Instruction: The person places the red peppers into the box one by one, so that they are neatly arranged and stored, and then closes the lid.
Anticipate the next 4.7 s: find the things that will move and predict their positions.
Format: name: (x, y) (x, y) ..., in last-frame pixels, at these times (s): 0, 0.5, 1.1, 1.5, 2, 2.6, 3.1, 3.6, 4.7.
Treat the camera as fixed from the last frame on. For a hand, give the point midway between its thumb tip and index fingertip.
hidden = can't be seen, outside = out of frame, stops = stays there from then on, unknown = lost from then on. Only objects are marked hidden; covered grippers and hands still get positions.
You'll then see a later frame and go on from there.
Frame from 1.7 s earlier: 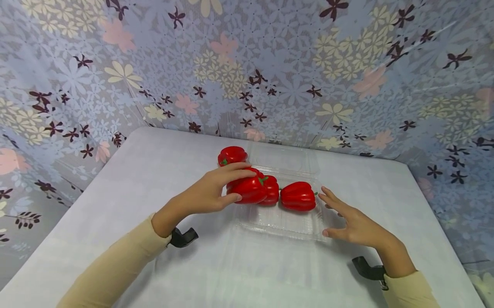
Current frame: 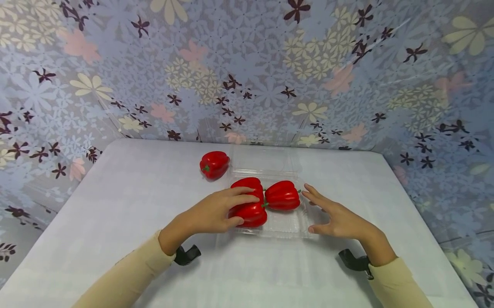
left hand: (256, 211) (256, 212) (256, 213) (257, 215) (256, 216) (254, 205) (231, 166) (221, 160) (216, 162)

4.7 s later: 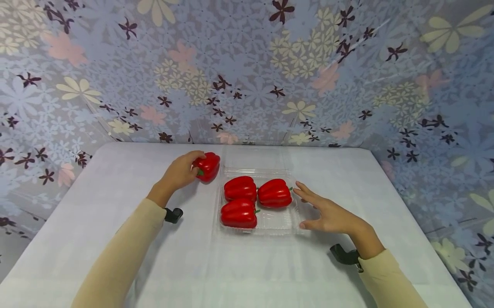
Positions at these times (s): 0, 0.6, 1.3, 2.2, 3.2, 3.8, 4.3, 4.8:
red bell pepper: (206, 166) (206, 166) (203, 163) (201, 164) (201, 159) (219, 162) (247, 179) (276, 199)
left hand: (209, 163) (208, 162) (208, 162) (211, 161) (209, 157) (227, 160) (257, 176) (285, 198)

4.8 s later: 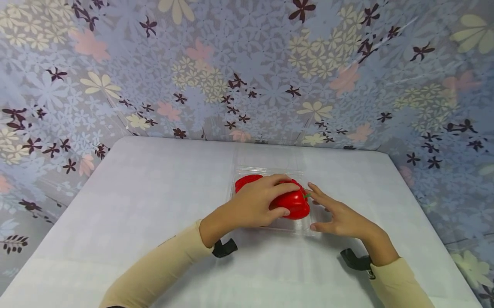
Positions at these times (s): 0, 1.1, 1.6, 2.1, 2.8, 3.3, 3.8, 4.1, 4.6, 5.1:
red bell pepper: (289, 200) (290, 213) stops
left hand: (298, 199) (303, 211) (303, 212) (301, 214) (302, 218) (301, 218) (299, 219) (297, 218) (259, 172) (240, 156)

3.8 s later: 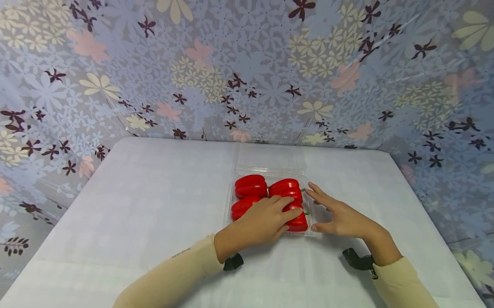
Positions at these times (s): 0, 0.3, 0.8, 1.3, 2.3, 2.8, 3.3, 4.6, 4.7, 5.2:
clear plastic clamshell box: (270, 201) (270, 201) (270, 201) (270, 201) (270, 200) (270, 196) (270, 194) stops
left hand: (300, 219) (298, 218) (259, 173) (240, 156) (242, 156) (243, 146) (243, 140) stops
right hand: (311, 207) (311, 207) (311, 208) (311, 208) (312, 208) (312, 208) (311, 208) (311, 205) (314, 198) (325, 146)

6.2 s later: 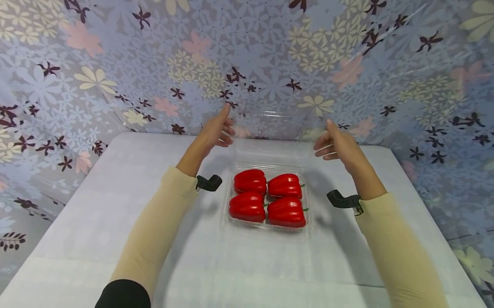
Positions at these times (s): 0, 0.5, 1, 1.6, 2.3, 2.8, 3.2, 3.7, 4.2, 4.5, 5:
left hand: (239, 117) (242, 124) (239, 130) (239, 130) (240, 132) (239, 143) (239, 149) (237, 158) (240, 173) (239, 181) (237, 190)
right hand: (325, 134) (328, 136) (328, 138) (328, 138) (327, 135) (328, 148) (330, 151) (327, 161) (327, 179) (323, 187) (317, 197)

